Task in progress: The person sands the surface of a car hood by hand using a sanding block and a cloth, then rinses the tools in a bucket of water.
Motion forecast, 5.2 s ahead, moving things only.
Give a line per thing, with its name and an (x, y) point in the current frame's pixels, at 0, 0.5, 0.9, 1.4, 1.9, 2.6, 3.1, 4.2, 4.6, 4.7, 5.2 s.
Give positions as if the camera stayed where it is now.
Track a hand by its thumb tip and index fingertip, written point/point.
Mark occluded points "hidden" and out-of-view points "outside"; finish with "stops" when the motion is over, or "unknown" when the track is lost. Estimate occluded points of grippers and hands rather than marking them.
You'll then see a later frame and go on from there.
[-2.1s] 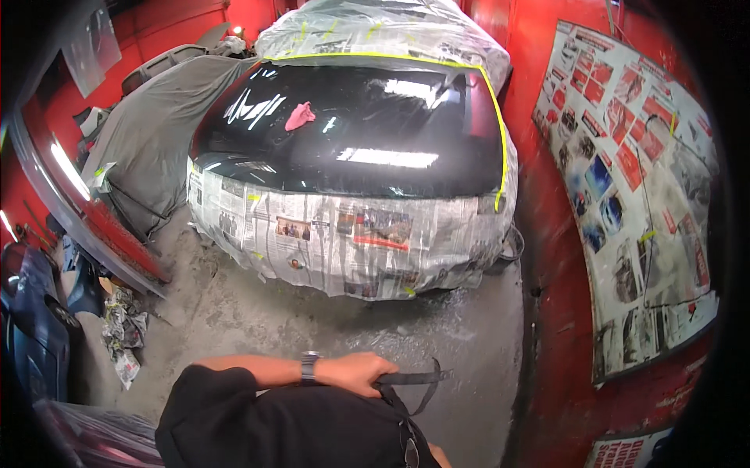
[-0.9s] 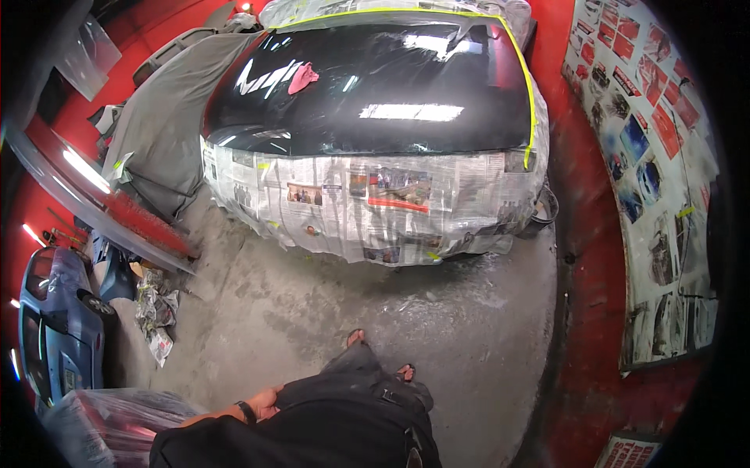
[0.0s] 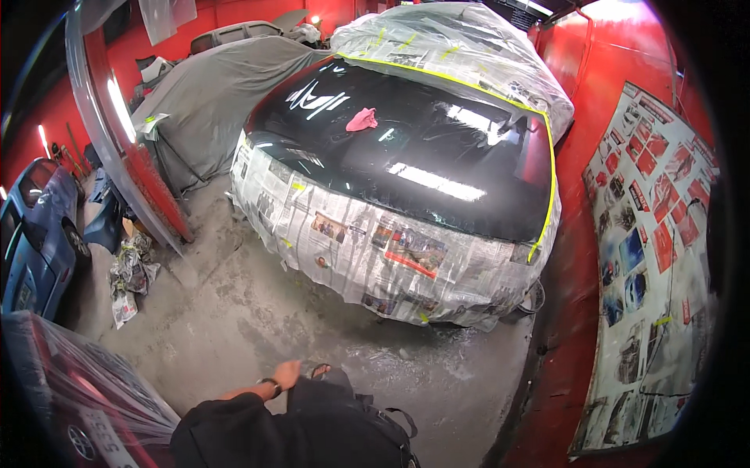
pink cloth: (362, 121) (362, 121) (362, 121) (373, 114) (449, 118) (349, 109) (349, 112) (343, 115) stops
yellow sanding block with grey sandpaper: hidden (488, 342) (417, 165) (437, 157) (433, 141) (453, 109) (438, 110) (417, 130) (422, 125) (427, 119) (436, 118)
left hand: (294, 364)/(291, 368) (381, 273)/(383, 270) (384, 128)/(374, 107) (382, 117)/(376, 112) (448, 122)/(447, 120) (356, 109)/(351, 104) (354, 111)/(349, 107) (350, 114)/(345, 110) stops
right hand: (420, 429)/(410, 431) (493, 334)/(491, 329) (424, 178)/(423, 157) (440, 168)/(441, 147) (423, 147)/(424, 136) (446, 117)/(452, 108) (436, 116)/(438, 110) (425, 138)/(421, 124) (425, 130)/(425, 118) (434, 124)/(435, 114) (444, 126)/(442, 117)

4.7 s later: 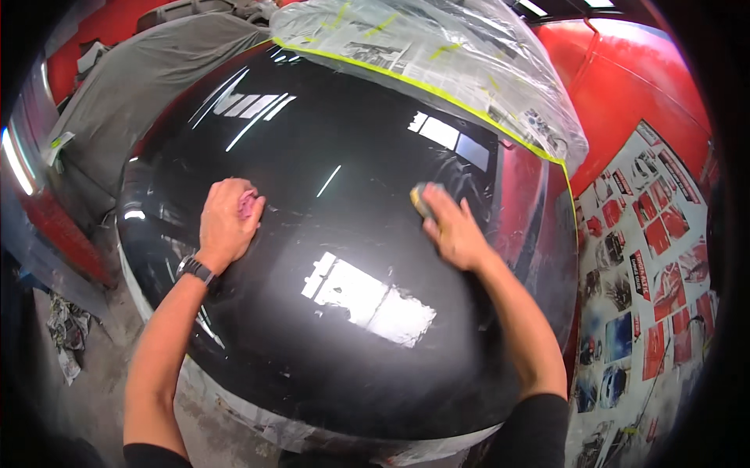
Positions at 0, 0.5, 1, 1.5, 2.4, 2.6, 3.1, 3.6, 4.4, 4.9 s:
pink cloth: (247, 204) (254, 202) (261, 200) (275, 200) (264, 200) (255, 201) (257, 202) (263, 202) (269, 198) (272, 197)
yellow sanding block with grey sandpaper: (424, 200) (441, 201) (483, 193) (505, 185) (507, 201) (495, 194) (498, 201) (493, 213) (525, 201) (540, 214)
right hand: (437, 217)/(440, 189) (455, 222)/(453, 199) (479, 217)/(486, 193) (497, 198)/(497, 184) (506, 217)/(506, 197) (498, 208)/(499, 195) (502, 214)/(504, 200) (489, 234)/(496, 210) (523, 218)/(523, 206) (535, 221)/(536, 213)

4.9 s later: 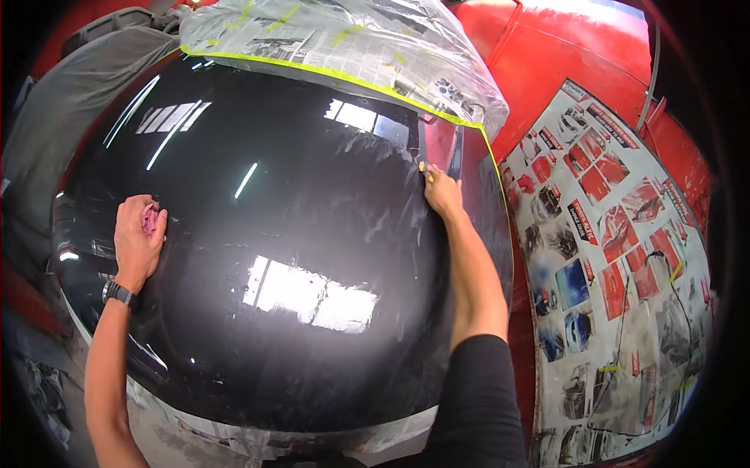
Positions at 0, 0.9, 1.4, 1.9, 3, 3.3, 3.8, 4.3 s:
pink cloth: (150, 218) (136, 223) (133, 218) (133, 218) (136, 222) (127, 223) (133, 222) (132, 218)
yellow sanding block with grey sandpaper: (427, 170) (425, 209) hidden hidden (429, 221) (406, 250) (422, 237) hidden
left hand: (156, 214)/(146, 206) (144, 217)/(135, 205) stops
right hand: (422, 178)/(423, 170) (427, 222)/(423, 206) (440, 214)/(433, 196) (438, 205)/(432, 193) (435, 239)/(424, 219) (418, 263)/(410, 235) (429, 252)/(425, 231) (401, 211)/(404, 192)

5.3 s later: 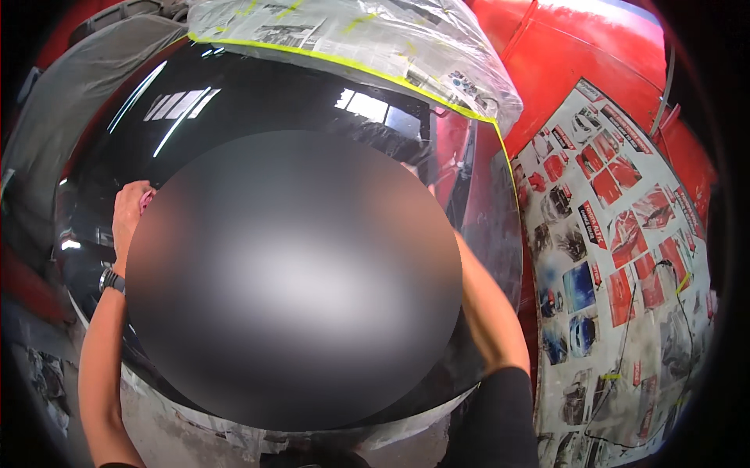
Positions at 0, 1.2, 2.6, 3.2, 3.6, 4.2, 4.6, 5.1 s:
yellow sanding block with grey sandpaper: hidden (345, 166) (389, 199) (475, 172) (448, 230) (421, 295) (468, 170) (465, 170)
right hand: (395, 202)/(404, 173) (360, 187)/(351, 166) (387, 231)/(392, 203) (465, 183)/(469, 176) (434, 248)/(451, 224) (406, 320)/(425, 285) (463, 177)/(470, 165) (458, 175)/(468, 164)

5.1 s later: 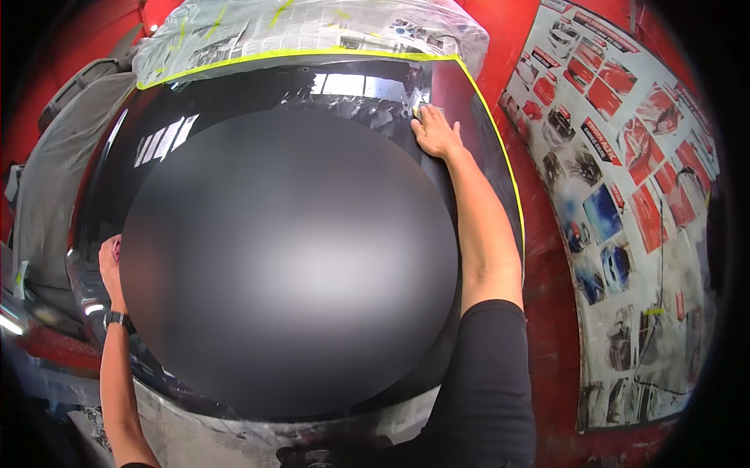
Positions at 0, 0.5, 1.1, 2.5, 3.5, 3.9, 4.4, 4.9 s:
pink cloth: (118, 248) (132, 238) (132, 244) (123, 254) (126, 253) (136, 242) stops
yellow sanding block with grey sandpaper: (421, 113) (377, 291) (390, 227) (368, 166) (300, 192) (341, 117) (299, 123) (288, 123)
left hand: (128, 244)/(121, 238) (142, 233)/(132, 227) (139, 239)/(129, 233) (130, 248)/(120, 241) (134, 247)/(124, 243) (139, 240)/(128, 234) stops
right hand: (413, 121)/(424, 107) (357, 310)/(383, 275) (384, 246)/(391, 218) (371, 189)/(374, 165) (311, 228)/(305, 187) (329, 139)/(338, 115) (298, 145)/(306, 118) (283, 149)/(291, 121)

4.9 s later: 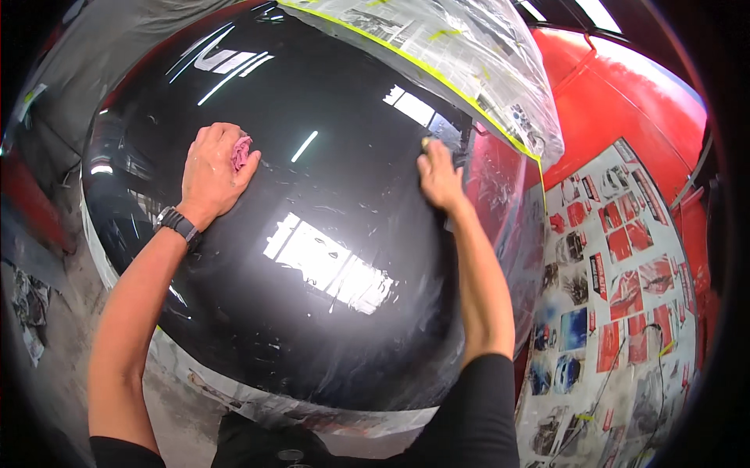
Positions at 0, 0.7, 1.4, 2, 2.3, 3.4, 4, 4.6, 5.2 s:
pink cloth: (240, 153) (235, 153) (242, 152) (270, 154) (245, 149) (245, 151) (261, 154) (239, 154) (262, 152)
yellow sanding block with grey sandpaper: (429, 146) (381, 217) (367, 268) (432, 187) (348, 292) (445, 209) (509, 199) (494, 213) (400, 363)
left hand: (247, 154)/(236, 139) (246, 151)/(235, 139) (252, 151)/(242, 137) (272, 156)/(263, 142) (246, 151)/(239, 138) (255, 153)/(244, 139) (255, 153)/(244, 139) (251, 155)/(241, 142) (265, 157)/(253, 142)
right hand: (416, 164)/(428, 144) (363, 248)/(384, 209) (367, 296)/(376, 263) (432, 202)/(434, 184) (351, 301)/(352, 264) (444, 238)/(449, 210) (484, 196)/(491, 186) (484, 219)/(497, 214) (373, 371)/(407, 355)

